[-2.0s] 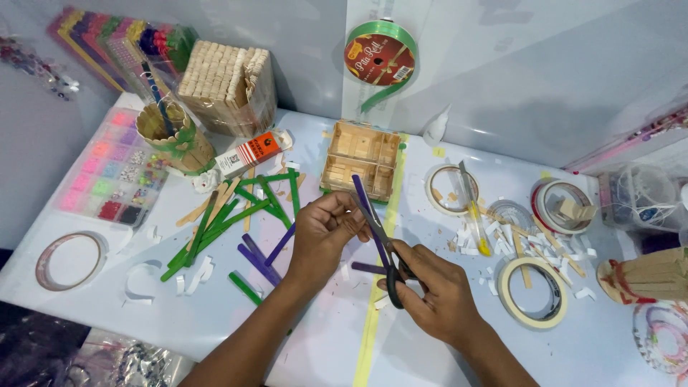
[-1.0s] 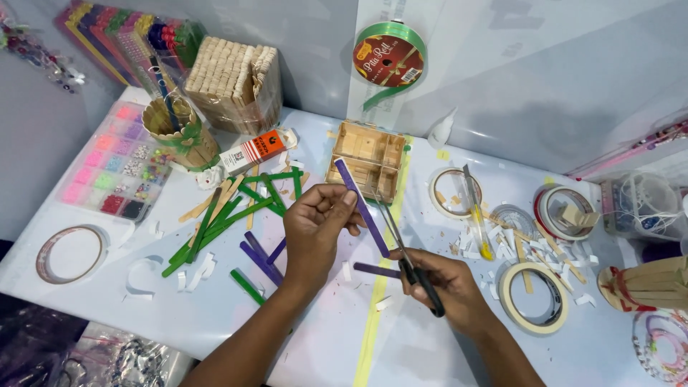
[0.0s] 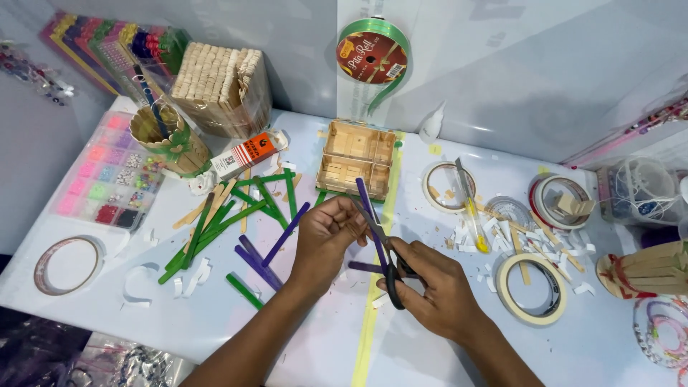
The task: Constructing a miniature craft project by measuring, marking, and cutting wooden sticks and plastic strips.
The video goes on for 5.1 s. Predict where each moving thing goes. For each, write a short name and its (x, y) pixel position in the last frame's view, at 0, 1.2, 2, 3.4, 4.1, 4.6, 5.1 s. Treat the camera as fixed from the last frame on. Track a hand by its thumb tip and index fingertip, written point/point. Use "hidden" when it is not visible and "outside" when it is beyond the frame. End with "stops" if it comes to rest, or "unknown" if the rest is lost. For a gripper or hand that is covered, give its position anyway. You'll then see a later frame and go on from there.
black-handled scissors: (386, 247) (385, 244) (385, 240) (385, 241) (386, 239) (389, 237) (416, 235)
purple craft stick with white backing: (373, 224) (372, 230) (373, 232) (379, 241) (381, 244) (384, 244) (380, 249)
right hand: (384, 282)/(388, 237) (389, 280)/(389, 237) (397, 274)/(393, 236) (391, 276)/(394, 235) (393, 275)/(394, 233) (396, 271)/(398, 231) (410, 271)/(412, 226)

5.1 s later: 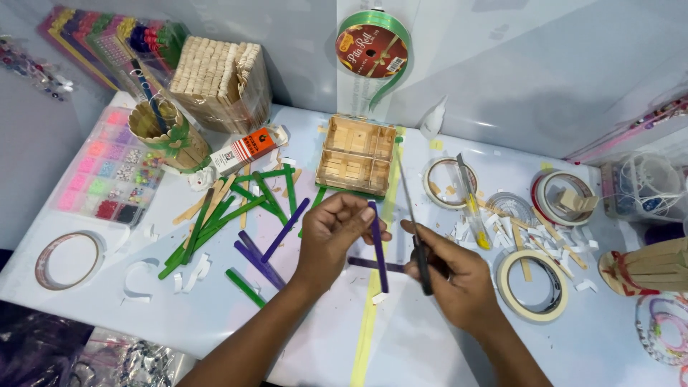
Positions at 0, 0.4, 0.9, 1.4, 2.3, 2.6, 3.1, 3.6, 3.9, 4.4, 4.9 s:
black-handled scissors: (415, 232) (406, 222) (394, 230) (439, 211) (525, 186) (524, 186) (520, 190) (483, 198) (452, 221) (451, 218) (442, 238)
purple craft stick with white backing: (378, 246) (369, 254) (369, 254) (369, 254) (369, 254) (369, 254) (380, 240) (386, 216) (387, 209) (386, 226) (392, 243)
left hand: (371, 212)/(372, 215) (368, 210)/(367, 189) (387, 223)/(381, 216) (336, 185)/(345, 195) (470, 294)/(478, 300) (481, 292)/(474, 293) (371, 253)/(367, 251) (390, 213)/(391, 208) (394, 198)/(394, 193) (397, 211)/(403, 189) (409, 229)/(421, 206)
right hand: (409, 268)/(411, 222) (408, 249)/(413, 212) (402, 250)/(410, 212) (435, 241)/(451, 200) (496, 209)/(528, 182) (498, 209)/(529, 183) (494, 215)/(528, 190) (468, 228)/(491, 199) (451, 254)/(460, 234) (443, 241)/(449, 213) (447, 274)/(424, 239)

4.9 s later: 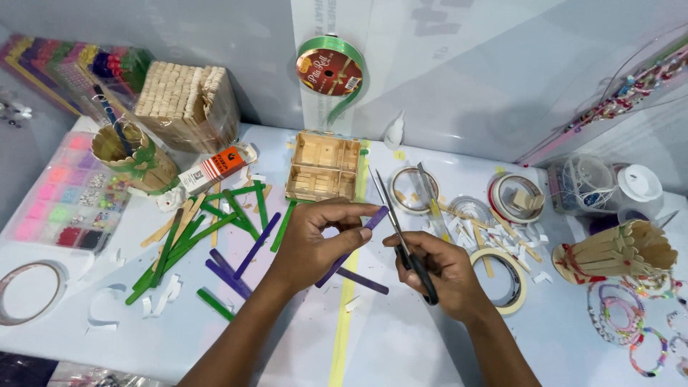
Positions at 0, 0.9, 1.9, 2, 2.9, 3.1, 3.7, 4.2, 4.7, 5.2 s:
black-handled scissors: (401, 239) (401, 237) (390, 253) (390, 254) (408, 219) (408, 220) (433, 211) (429, 213) (371, 241) (369, 240)
purple craft stick with white backing: (353, 246) (350, 248) (343, 236) (342, 238) (362, 219) (368, 217) (385, 272) (390, 257) (352, 222) (349, 219)
left hand: (369, 232)/(379, 210) (370, 235)/(380, 212) (341, 241)/(367, 228) (336, 242)/(365, 231) (364, 205)/(352, 202) (370, 207)/(357, 206) (381, 267)/(388, 263) (386, 252)/(391, 248) (347, 223)/(345, 219) (351, 217)/(349, 217)
right hand: (406, 272)/(386, 242) (405, 273)/(387, 243) (399, 288)/(384, 252) (397, 290)/(381, 260) (388, 250)/(395, 221) (384, 254)/(394, 227) (406, 240)/(421, 212) (407, 239)/(421, 211) (371, 281)/(375, 240) (370, 281)/(376, 239)

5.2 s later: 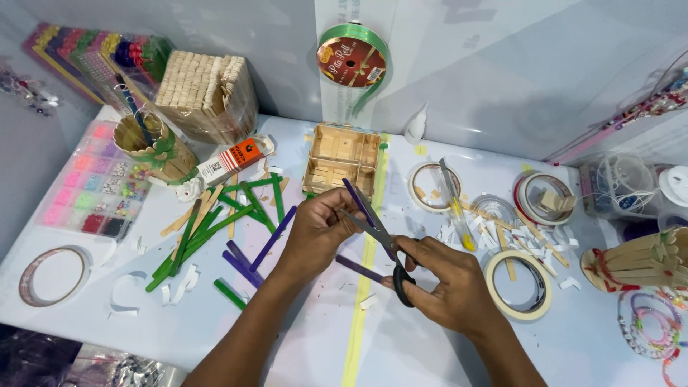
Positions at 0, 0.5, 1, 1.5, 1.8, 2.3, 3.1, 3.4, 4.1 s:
purple craft stick with white backing: (367, 217) (368, 216) (367, 217) (369, 219) (373, 222) (374, 226) (374, 227) (377, 232) (379, 233)
right hand: (387, 281)/(394, 238) (391, 274)/(395, 237) (396, 269)/(396, 234) (396, 275)/(394, 237) (389, 276)/(394, 237) (382, 279)/(392, 235) (392, 271)/(394, 235) (382, 278)/(392, 235) (389, 272)/(392, 234)

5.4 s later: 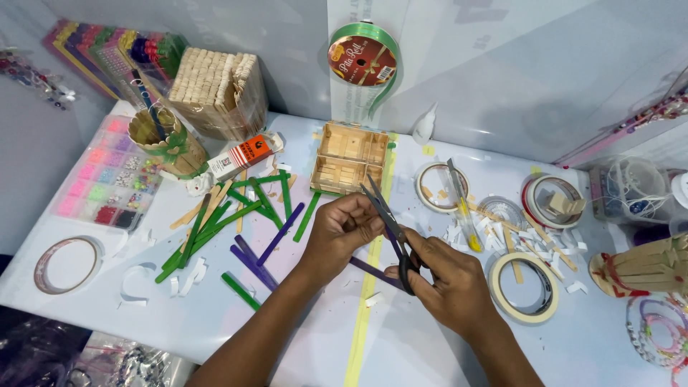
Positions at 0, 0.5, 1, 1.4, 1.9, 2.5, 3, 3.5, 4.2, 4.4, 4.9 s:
black-handled scissors: (394, 232) (396, 232) (406, 237) (414, 245) (440, 239) (405, 240) (413, 238) (404, 236) (469, 203) (473, 208) (434, 246)
purple craft stick with white backing: (393, 241) (396, 243) (389, 245) (375, 250) (359, 250) (362, 256) stops
left hand: (384, 223)/(381, 222) (390, 228)/(389, 225) (387, 225)/(387, 217) (379, 225)/(382, 214) (374, 227)/(381, 221) (375, 219)/(373, 175) (390, 237)/(395, 226) (386, 236)/(392, 236) (339, 188)/(343, 188) (346, 192)/(348, 193) (344, 194)/(352, 194)
right hand: (395, 271)/(404, 228) (394, 269)/(402, 228) (396, 279)/(400, 230) (405, 281)/(402, 240) (448, 275)/(416, 241) (401, 295)/(402, 231) (416, 257)/(418, 212) (420, 257)/(409, 213) (470, 226)/(487, 191) (457, 232)/(477, 207) (439, 278)/(442, 250)

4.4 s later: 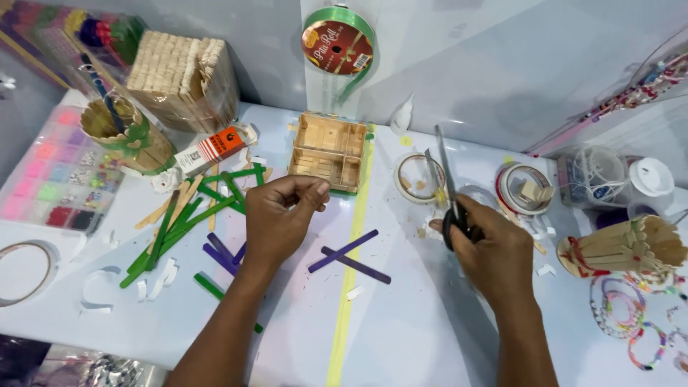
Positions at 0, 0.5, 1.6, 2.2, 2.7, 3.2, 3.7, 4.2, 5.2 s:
black-handled scissors: (451, 199) (414, 237) stops
purple craft stick with white backing: (343, 250) (343, 250) (498, 219) (467, 211) (439, 208) (422, 195) (405, 193) (362, 182) (333, 178)
left hand: (325, 186)/(327, 186) (323, 188)/(331, 187) (478, 207)/(497, 180) (496, 209)/(475, 231) (451, 168)/(452, 174) (433, 190)/(405, 223) (404, 174)/(407, 185) (364, 167)/(374, 171) (333, 183)/(336, 182)
right hand: (437, 223)/(456, 197) (420, 269)/(422, 241) (497, 240)/(486, 235) (469, 229)/(457, 220) (441, 229)/(428, 236) (425, 224)/(413, 235) (416, 230)/(404, 238) (382, 260)/(372, 259) (370, 224)/(369, 218)

